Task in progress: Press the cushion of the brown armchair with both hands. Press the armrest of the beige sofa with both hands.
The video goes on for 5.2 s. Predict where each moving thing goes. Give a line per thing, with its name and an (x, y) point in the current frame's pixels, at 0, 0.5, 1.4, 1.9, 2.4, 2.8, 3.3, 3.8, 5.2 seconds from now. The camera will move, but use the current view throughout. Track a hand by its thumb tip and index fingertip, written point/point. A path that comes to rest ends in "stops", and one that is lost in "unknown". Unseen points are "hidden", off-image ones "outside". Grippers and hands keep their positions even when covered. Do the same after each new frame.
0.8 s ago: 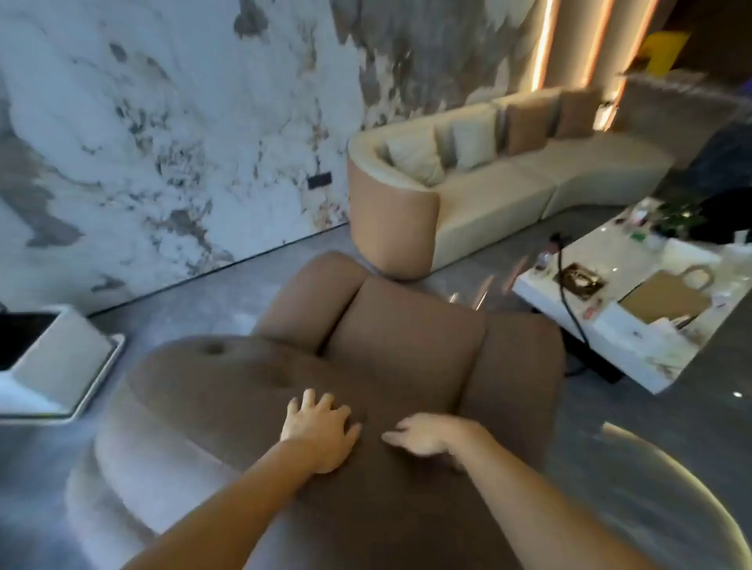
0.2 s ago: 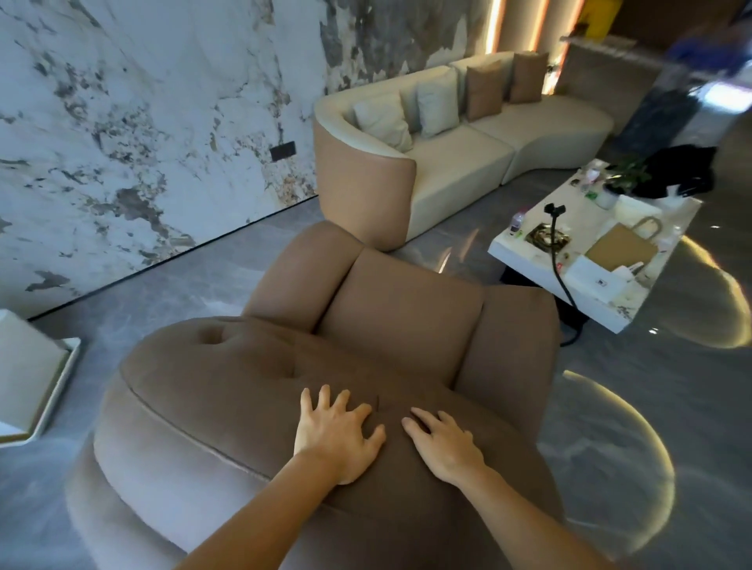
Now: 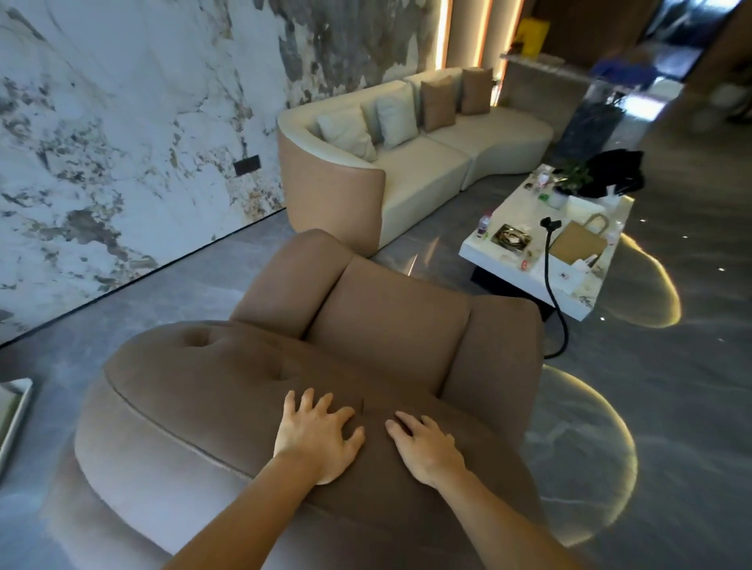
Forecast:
left hand: (364, 424)/(351, 404) (294, 384)/(297, 369) (117, 261)/(137, 258) (160, 169)/(154, 171) (259, 116)/(265, 118) (319, 140)/(317, 147) (327, 144)/(321, 145) (327, 148)/(327, 150) (309, 136)/(310, 134)
right hand: (387, 415)/(396, 407) (332, 389)/(345, 388) (146, 260)/(185, 263) (183, 244)/(201, 248) (266, 148)/(285, 149) (317, 149)/(327, 146) (317, 147)/(327, 155) (332, 152)/(342, 156) (323, 143)/(334, 151)

